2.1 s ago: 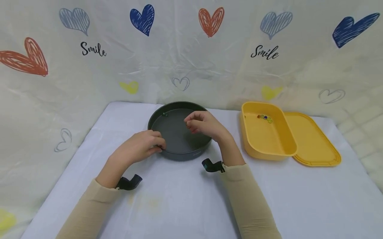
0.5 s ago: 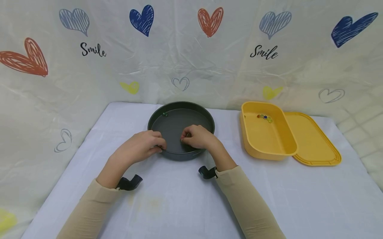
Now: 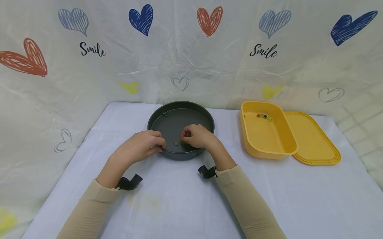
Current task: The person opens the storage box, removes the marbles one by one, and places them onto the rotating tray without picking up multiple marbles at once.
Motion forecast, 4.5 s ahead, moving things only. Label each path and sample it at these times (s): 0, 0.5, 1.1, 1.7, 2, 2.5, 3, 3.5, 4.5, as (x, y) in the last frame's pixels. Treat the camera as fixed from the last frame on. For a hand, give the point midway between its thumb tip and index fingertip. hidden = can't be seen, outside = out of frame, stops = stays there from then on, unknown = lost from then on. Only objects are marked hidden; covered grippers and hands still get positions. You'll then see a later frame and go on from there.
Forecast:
right hand: (186, 141) (186, 141) (195, 125) (251, 114) (252, 118) (252, 123) (251, 125) (252, 131) (254, 125)

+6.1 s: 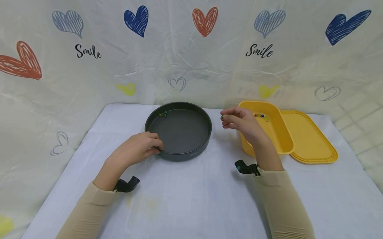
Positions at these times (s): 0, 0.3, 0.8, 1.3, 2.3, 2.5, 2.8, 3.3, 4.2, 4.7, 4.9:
dark green glass marble: (222, 118) (216, 120) (204, 108) (191, 117) (182, 128) (182, 129) (180, 133) (176, 138) (170, 147) hidden hidden
right hand: (227, 116) (222, 117) (210, 106) (197, 114) (187, 126) (187, 127) (186, 132) (184, 138) (184, 140) (190, 125) (204, 112)

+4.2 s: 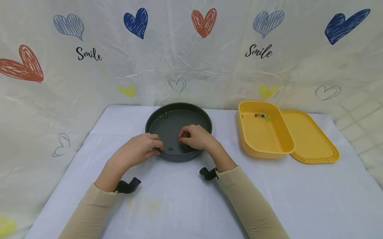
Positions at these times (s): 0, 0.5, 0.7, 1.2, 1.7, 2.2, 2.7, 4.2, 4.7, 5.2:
green glass marble: (242, 115) (242, 115) (242, 115) (242, 115) (242, 115) hidden hidden (245, 109) (236, 109) (221, 109)
right hand: (184, 141) (190, 126) (204, 113) (238, 99) (246, 106) (248, 112) (247, 116) (250, 109) (241, 105) (227, 108)

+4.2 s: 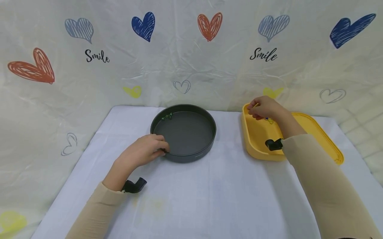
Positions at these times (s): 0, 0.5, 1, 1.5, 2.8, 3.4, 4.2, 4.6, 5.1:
green glass marble: (249, 112) (240, 112) (226, 111) (208, 112) (186, 130) (185, 135) hidden hidden (177, 146)
right hand: (254, 111) (245, 107) (232, 110) (215, 110) (191, 128) (190, 134) (188, 142) stops

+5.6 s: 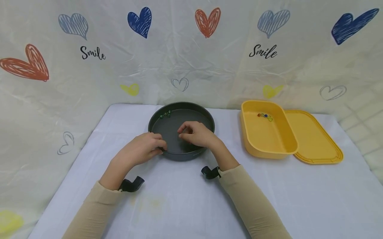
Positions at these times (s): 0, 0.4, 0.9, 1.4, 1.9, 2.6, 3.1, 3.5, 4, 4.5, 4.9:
reddish-brown glass marble: (259, 115) (259, 115) (259, 115) (259, 115) (259, 115) hidden hidden (250, 109) (243, 108) (228, 110) (214, 115)
right hand: (185, 135) (202, 119) (228, 102) (247, 100) (258, 106) (261, 117) (261, 118) (256, 110) (249, 105) (234, 106) (221, 112)

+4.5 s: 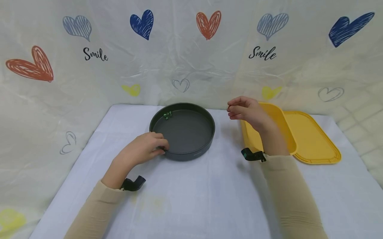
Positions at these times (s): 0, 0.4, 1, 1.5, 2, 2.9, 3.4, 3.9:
reddish-brown glass marble: (228, 110) (215, 115) (199, 125) (190, 129) (184, 135) (181, 142) (179, 146) hidden
right hand: (234, 107) (222, 112) (205, 122) (195, 128) (189, 134) (187, 142) (187, 143) (189, 139)

